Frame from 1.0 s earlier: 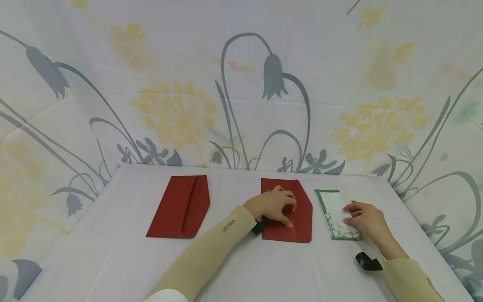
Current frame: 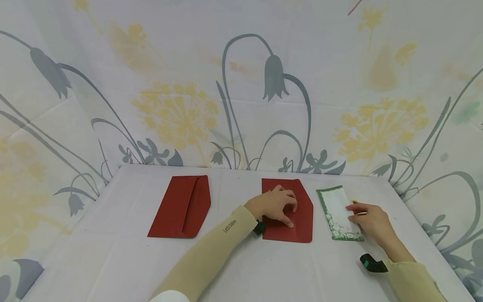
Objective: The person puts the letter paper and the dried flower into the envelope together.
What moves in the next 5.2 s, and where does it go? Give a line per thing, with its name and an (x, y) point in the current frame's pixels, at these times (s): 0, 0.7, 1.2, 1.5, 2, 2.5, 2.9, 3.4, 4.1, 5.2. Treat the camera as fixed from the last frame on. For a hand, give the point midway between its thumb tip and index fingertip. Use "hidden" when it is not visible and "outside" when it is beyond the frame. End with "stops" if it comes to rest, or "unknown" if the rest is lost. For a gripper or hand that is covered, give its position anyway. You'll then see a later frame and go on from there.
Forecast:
white letter paper with green floral border: (340, 213) (340, 211) (337, 198) (331, 196) (316, 204) (311, 210) (309, 212) (306, 213) stops
right hand: (349, 213) (351, 210) (350, 199) (345, 198) (330, 205) (323, 211) (321, 211) (316, 212) (312, 213) (307, 214)

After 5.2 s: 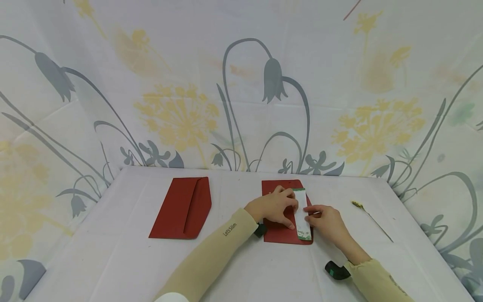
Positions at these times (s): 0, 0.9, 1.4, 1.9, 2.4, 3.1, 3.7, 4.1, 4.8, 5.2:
right hand: (307, 214) (304, 212) (304, 212) (300, 214) (300, 214) (301, 214) (300, 214) (307, 213) (333, 210) (355, 209)

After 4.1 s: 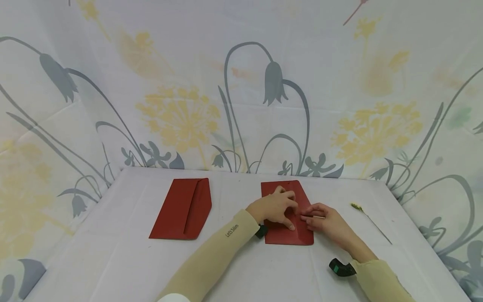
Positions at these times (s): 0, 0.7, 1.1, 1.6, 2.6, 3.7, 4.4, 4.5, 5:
right hand: (307, 215) (333, 211) (354, 211) (373, 213) (376, 225) stops

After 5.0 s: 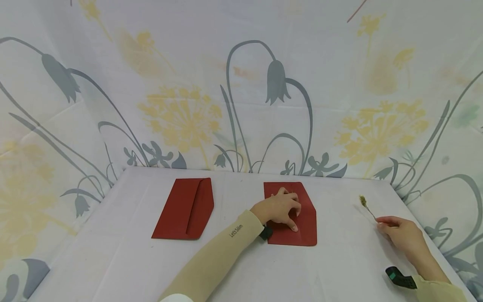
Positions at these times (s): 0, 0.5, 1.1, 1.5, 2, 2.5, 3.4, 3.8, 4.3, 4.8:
dried flower with thin stem: (374, 218) (364, 217) (343, 215) (326, 217) (314, 215) (306, 213) (302, 224) hidden hidden hidden
right hand: (379, 221) (368, 220) (345, 220) (330, 223) (316, 219) (309, 215) (303, 216) (302, 216) (306, 216) (307, 217)

